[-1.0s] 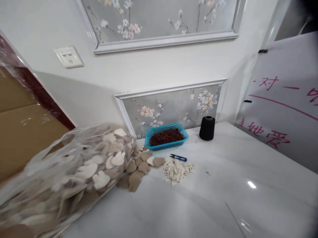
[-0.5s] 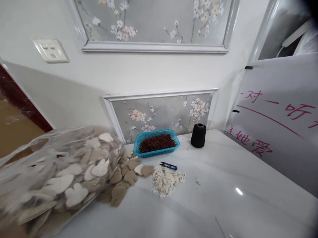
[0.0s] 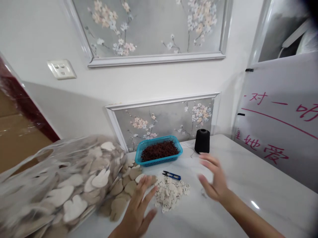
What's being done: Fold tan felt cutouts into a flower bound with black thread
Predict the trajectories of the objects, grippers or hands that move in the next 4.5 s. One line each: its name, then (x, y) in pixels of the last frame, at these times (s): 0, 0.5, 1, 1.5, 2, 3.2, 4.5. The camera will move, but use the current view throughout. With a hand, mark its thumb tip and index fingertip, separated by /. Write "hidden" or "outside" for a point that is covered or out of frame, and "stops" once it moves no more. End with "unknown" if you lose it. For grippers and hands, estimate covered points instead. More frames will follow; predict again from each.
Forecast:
tan felt cutout: (152, 180) (149, 179) (171, 206) (189, 232) (189, 233) (192, 232) (189, 230)
black thread strand: hidden (190, 153) (189, 168) (189, 193) (191, 200) (192, 205) (191, 199)
right hand: (193, 171)/(193, 162) (192, 162)/(192, 164) (185, 197)/(181, 185) outside/(193, 237) outside (199, 227)/(197, 207) (194, 234)/outside

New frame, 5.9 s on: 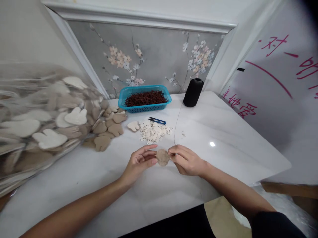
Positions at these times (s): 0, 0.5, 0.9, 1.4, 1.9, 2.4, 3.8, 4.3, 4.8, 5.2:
tan felt cutout: (162, 157) (159, 158) (161, 160) (160, 158) (158, 163) (160, 176) (164, 157) (169, 149) (168, 152) (173, 141)
black thread strand: (174, 136) (173, 135) (173, 137) (172, 139) (170, 139) (170, 123) (174, 135) (178, 133) (178, 128) (182, 123)
left hand: (157, 160)/(157, 147) (160, 162)/(161, 152) (155, 167)/(162, 163) (154, 165)/(161, 162) (151, 150)/(153, 147) (169, 134)/(170, 136) (168, 147)/(167, 152) (174, 154)/(166, 159) (169, 142)/(170, 144) (176, 149)/(170, 156)
right hand: (173, 158)/(173, 163) (168, 167)/(165, 162) (165, 166)/(164, 163) (166, 161)/(164, 165) (168, 164)/(165, 167) (172, 174)/(170, 178) (175, 158)/(174, 161) (179, 154)/(178, 156) (177, 155)/(178, 158) (181, 145)/(182, 147)

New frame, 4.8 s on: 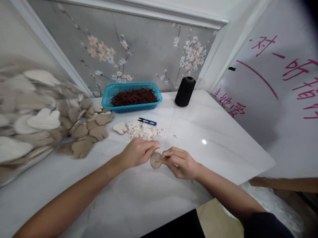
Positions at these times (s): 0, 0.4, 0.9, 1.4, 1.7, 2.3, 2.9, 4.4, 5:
tan felt cutout: (157, 160) (163, 148) (159, 159) (164, 144) (162, 145) (161, 147) (171, 138) (174, 133) (174, 135)
black thread strand: (168, 133) (173, 128) (170, 133) (172, 126) (171, 127) (172, 126) (173, 115) (170, 116) hidden
left hand: (158, 149)/(159, 151) (166, 156)/(160, 163) (162, 149)/(161, 155) (167, 150)/(165, 155) (163, 154)/(164, 156) (164, 154)/(162, 156) (172, 133)/(175, 128) (175, 132)/(164, 136) (173, 132)/(166, 136)
right hand: (167, 163)/(167, 168) (171, 152)/(172, 154) (168, 161)/(169, 164) (171, 149)/(174, 148) (170, 149)/(168, 149) (169, 151)/(165, 151) (177, 140)/(175, 141) (180, 133)/(179, 133) (178, 133)/(177, 133)

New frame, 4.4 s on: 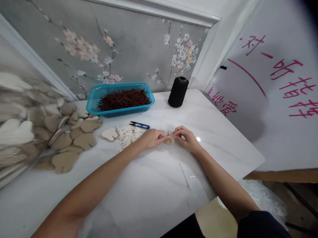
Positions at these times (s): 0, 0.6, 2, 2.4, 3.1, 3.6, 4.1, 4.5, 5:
black thread strand: (163, 120) hidden (162, 123) hidden hidden hidden hidden hidden (170, 118)
left hand: (170, 137)/(158, 141) (167, 136)/(161, 140) (167, 138)/(163, 139) (168, 139)/(162, 141) (171, 140)/(165, 142) (170, 134)/(169, 136) (171, 133)/(169, 136) (171, 131)/(169, 139) (173, 133)/(170, 140)
right hand: (175, 137)/(174, 138) (172, 137)/(172, 138) (172, 137)/(172, 140) (172, 136)/(172, 140) (173, 139)/(175, 144) (179, 132)/(178, 137) (178, 134)/(176, 138) (179, 135)/(177, 139) (181, 138)/(180, 142)

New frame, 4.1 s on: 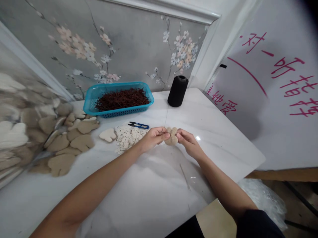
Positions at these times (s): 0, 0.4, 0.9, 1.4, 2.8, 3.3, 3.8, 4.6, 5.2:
tan felt cutout: (171, 136) (172, 137) (172, 138) (174, 138) (175, 137) (175, 135) (179, 130) stops
left hand: (170, 134)/(169, 137) (171, 132)/(169, 139) (173, 134)/(170, 140) (170, 132)/(160, 139) (167, 136)/(156, 141) (171, 138)/(163, 142) (171, 135)/(170, 145) (175, 145)/(173, 143) (173, 144)/(169, 146)
right hand: (177, 135)/(176, 139) (179, 136)/(177, 140) (182, 139)/(180, 143) (182, 133)/(181, 137) (177, 135)/(180, 135) (177, 134)/(180, 133) (181, 131)/(181, 126) (181, 131)/(181, 130) (181, 125)/(182, 130)

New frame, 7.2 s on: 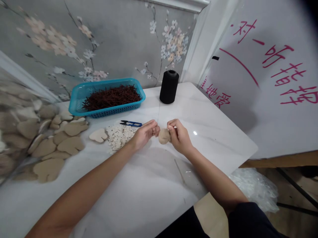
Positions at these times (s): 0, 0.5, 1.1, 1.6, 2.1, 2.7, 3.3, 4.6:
tan felt cutout: (164, 136) (161, 133) (161, 137) (163, 136) (162, 141) (169, 134) (173, 127) (171, 128)
black thread strand: (158, 114) (157, 111) (158, 114) (155, 113) (158, 113) (164, 116) (163, 117) (164, 121)
left hand: (156, 121)/(154, 130) (165, 134)/(151, 127) (160, 127)/(152, 129) (163, 131)/(151, 128) (164, 130)/(154, 129) (168, 143)/(170, 141) (166, 141)/(169, 140) (170, 144)/(172, 141)
right hand: (170, 126)/(170, 130) (169, 123)/(168, 127) (165, 130)/(166, 133) (167, 124)/(169, 128) (165, 128)/(166, 131) (173, 120)/(173, 125) (179, 116)/(178, 122) (179, 118)/(179, 123)

